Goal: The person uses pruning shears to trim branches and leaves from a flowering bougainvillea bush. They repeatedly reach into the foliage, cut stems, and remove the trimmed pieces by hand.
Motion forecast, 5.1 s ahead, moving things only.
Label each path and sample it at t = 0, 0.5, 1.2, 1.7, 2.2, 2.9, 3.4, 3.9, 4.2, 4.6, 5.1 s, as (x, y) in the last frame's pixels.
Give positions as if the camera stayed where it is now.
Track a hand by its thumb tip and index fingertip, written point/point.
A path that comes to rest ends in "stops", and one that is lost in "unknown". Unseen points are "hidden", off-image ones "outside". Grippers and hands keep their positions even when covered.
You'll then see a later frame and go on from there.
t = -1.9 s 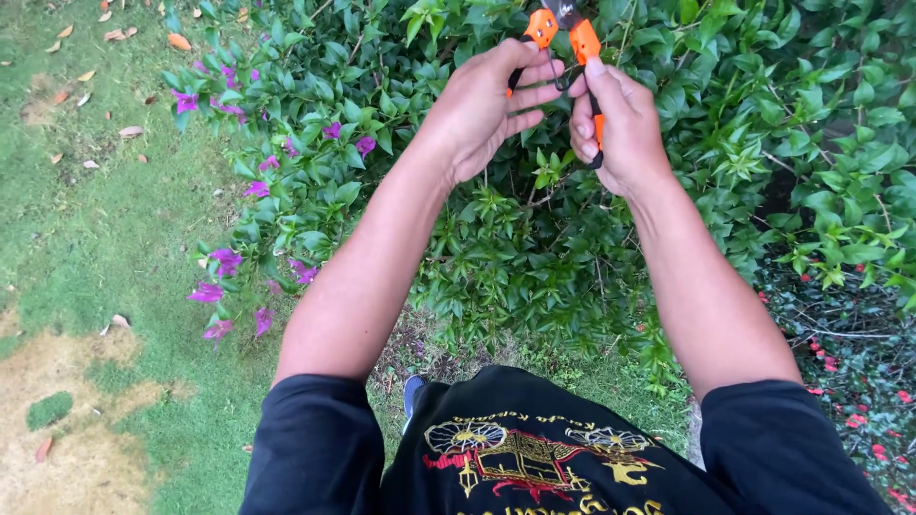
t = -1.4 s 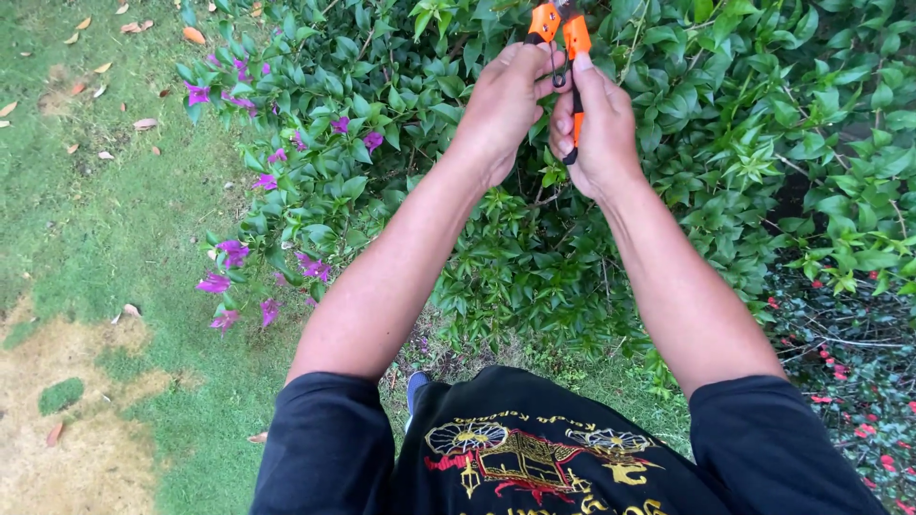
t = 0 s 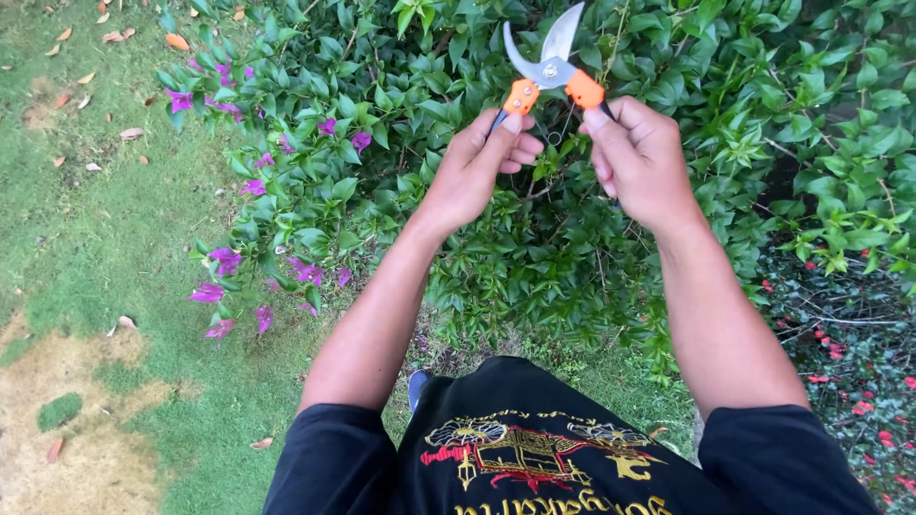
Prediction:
orange and black pruning shears: (552, 89) (540, 49) (547, 41) (534, 39) (532, 37) (534, 48) (538, 116) (562, 100) (565, 42) (559, 31) (549, 37)
left hand: (515, 122)/(535, 128) (506, 88)/(536, 97) (517, 81)/(549, 80) (514, 75)/(544, 76) (514, 73)/(546, 78) (521, 82)/(550, 88) (506, 146)/(528, 160) (523, 131)/(545, 141) (533, 80)/(560, 87) (530, 66)/(560, 76) (527, 67)/(560, 76)
right hand: (589, 116)/(585, 139) (575, 69)/(595, 103) (576, 66)/(577, 81) (557, 68)/(553, 77) (553, 68)/(555, 79) (550, 81)/(554, 95) (573, 143)/(564, 157) (599, 124)/(592, 142) (604, 64)/(605, 87) (594, 48)/(596, 69) (568, 64)/(566, 76)

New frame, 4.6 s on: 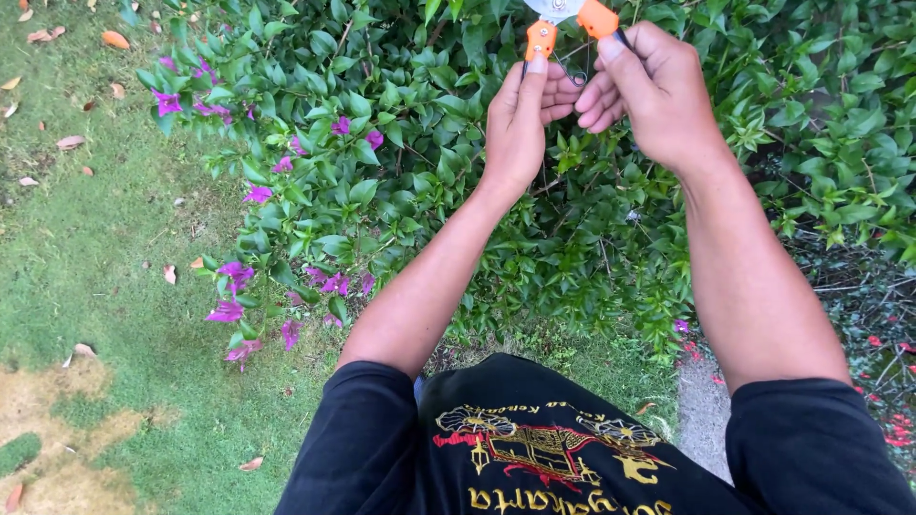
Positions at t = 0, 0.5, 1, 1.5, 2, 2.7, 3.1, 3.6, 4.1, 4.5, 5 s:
orange and black pruning shears: (567, 27) (558, 34) (562, 38) (558, 41) (552, 45) (551, 124) (555, 56) outside outside outside outside
left hand: (536, 64)/(565, 73) (535, 65)/(566, 74) (542, 65)/(572, 81) (542, 70)/(573, 86) (555, 81)/(578, 97) (515, 147)/(531, 163) (512, 87)/(535, 105) outside/(471, 7) outside outside outside
right hand: (604, 46)/(604, 67) (579, 63)/(575, 74) (583, 65)/(577, 85) (576, 69)/(571, 91) (567, 78)/(560, 98) (593, 146)/(575, 163) (598, 83)/(583, 107) outside outside outside outside

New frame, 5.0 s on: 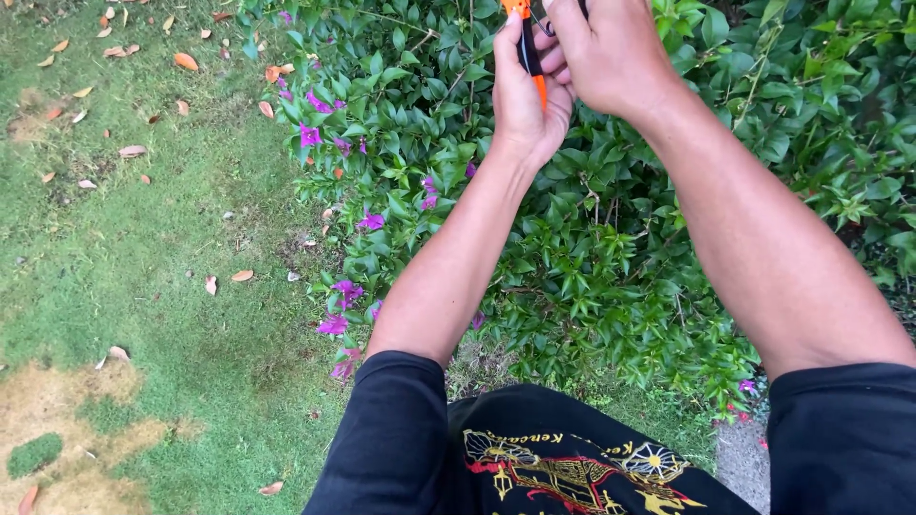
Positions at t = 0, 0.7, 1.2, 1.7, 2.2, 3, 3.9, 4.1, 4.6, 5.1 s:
orange and black pruning shears: (534, 17) (517, 21) (516, 23) (556, 14) (526, 7) (518, 16) (517, 28) (526, 48) (658, 168) (722, 262)
left hand: (513, 14)/(544, 47) (502, 21)/(540, 23) (496, 55)/(539, 71) (523, 31)/(556, 42) (502, 11)/(536, 17) (504, 6)/(540, 14) (508, 40)/(545, 38) (505, 78)/(551, 81) (612, 190)/(632, 205) (682, 270)/(683, 289)
right hand: outside/(539, 16) (529, 3)/(531, 20) (549, 29)/(540, 51) outside/(579, 36) outside/(554, 10) outside/(523, 34) (535, 29)/(530, 33) (553, 65)/(544, 86) (690, 203)/(676, 213) (757, 302)/(728, 302)

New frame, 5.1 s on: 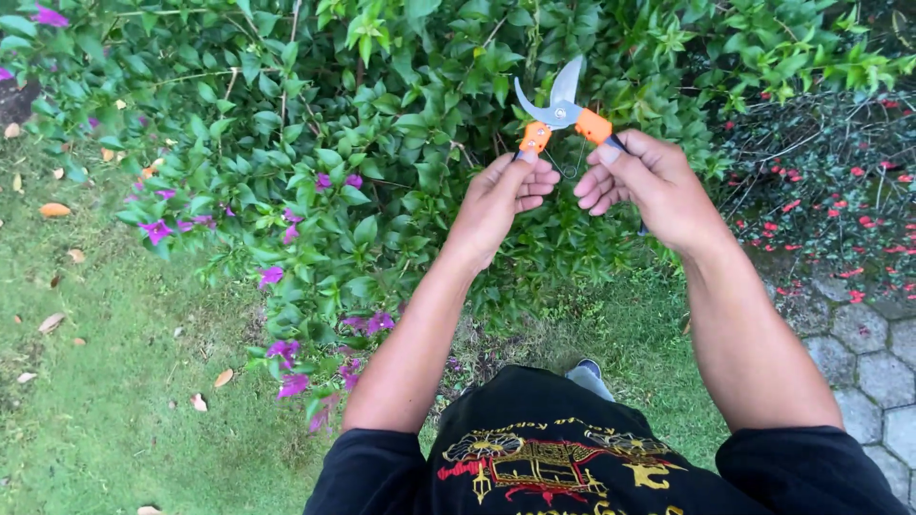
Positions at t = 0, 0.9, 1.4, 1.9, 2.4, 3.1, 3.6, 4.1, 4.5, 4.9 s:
orange and black pruning shears: (563, 127) (519, 204) (455, 194) (461, 169) (457, 148) (448, 139) (446, 142) (449, 144) (447, 148) (456, 159)
left hand: (531, 153)/(548, 169) (498, 233)/(516, 238) (439, 223)/(474, 225) (460, 196)/(493, 195) (457, 178)/(506, 161) (448, 167)/(488, 141) (445, 165)/(468, 163) (447, 165)/(478, 150) (445, 169)/(476, 156) (439, 195)/(478, 179)
right hand: (604, 150)/(587, 162) (563, 215)/(551, 226) (485, 195)/(485, 213) (483, 173)/(494, 196) (491, 144)/(497, 167) (474, 131)/(485, 153) (466, 151)/(478, 163) (469, 159)/(480, 163) (469, 167)/(481, 166) (498, 149)/(494, 168)

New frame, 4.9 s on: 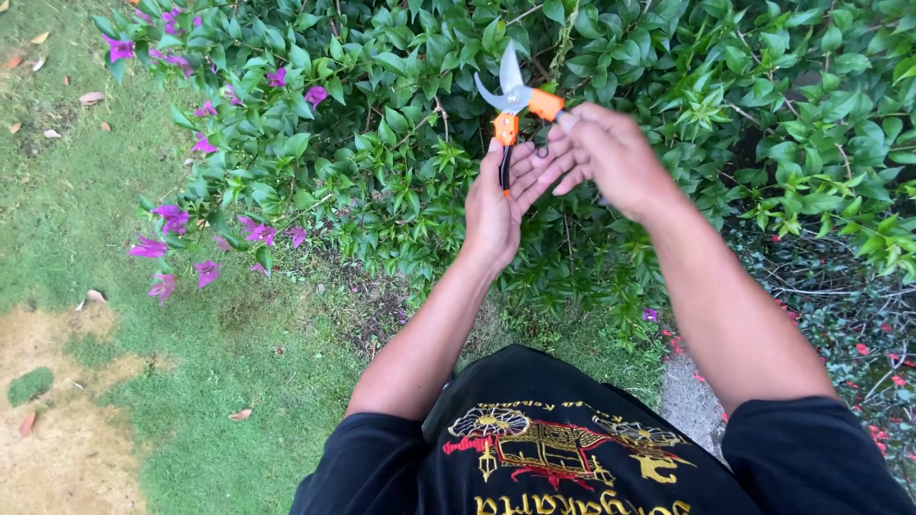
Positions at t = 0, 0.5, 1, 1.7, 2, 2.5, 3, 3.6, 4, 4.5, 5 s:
orange and black pruning shears: (522, 113) (534, 67) (530, 77) (520, 87) (519, 96) (557, 118) (564, 69) (492, 49) (484, 49) (483, 60) (487, 78)
left hand: (492, 141)/(534, 145) (502, 104)/(542, 106) (514, 112)/(555, 106) (506, 119)/(538, 129) (506, 127)/(535, 140) (523, 144)/(555, 162) (541, 106)/(594, 115) (480, 87)/(529, 90) (476, 86)/(518, 91) (479, 93)/(520, 84) (483, 118)/(523, 111)
right hand: (568, 117)/(554, 137) (578, 56)/(562, 84) (563, 78)/(542, 115) (546, 105)/(546, 127) (538, 124)/(534, 143) (602, 126)/(589, 144) (610, 66)/(607, 97) (524, 50)/(530, 76) (508, 53)/(513, 75) (505, 72)/(509, 90) (509, 93)/(516, 112)

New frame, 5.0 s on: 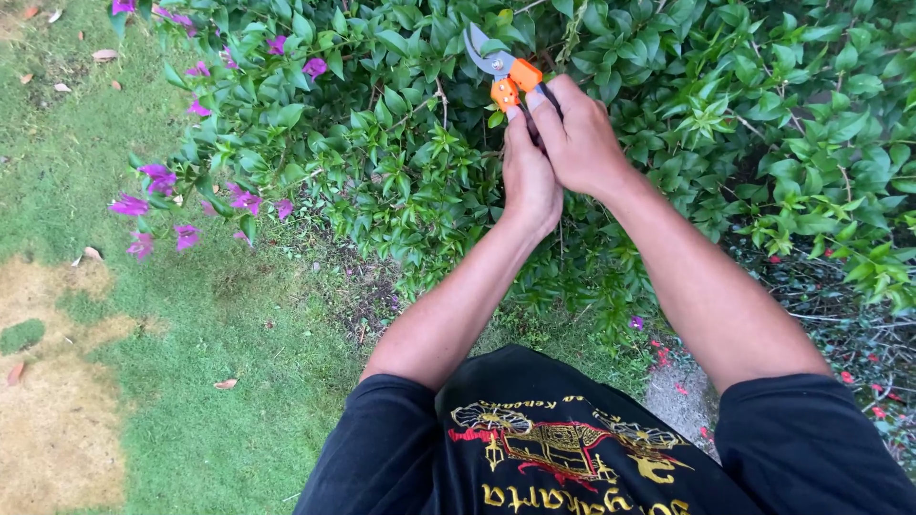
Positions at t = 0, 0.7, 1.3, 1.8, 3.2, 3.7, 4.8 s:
orange and black pruning shears: (512, 82) (564, 122) (581, 98) (574, 97) (560, 101) (565, 96) outside
left hand: (505, 120)/(544, 117) (537, 141)/(544, 155) (556, 118)/(559, 127) (551, 114)/(556, 123) (552, 128)/(551, 142) (534, 118)/(541, 130) outside
right hand: (534, 98)/(538, 117) (599, 137)/(577, 160) (614, 119)/(587, 141) (601, 121)/(576, 140) (571, 126)/(561, 141) (600, 120)/(585, 139) outside/(639, 1)

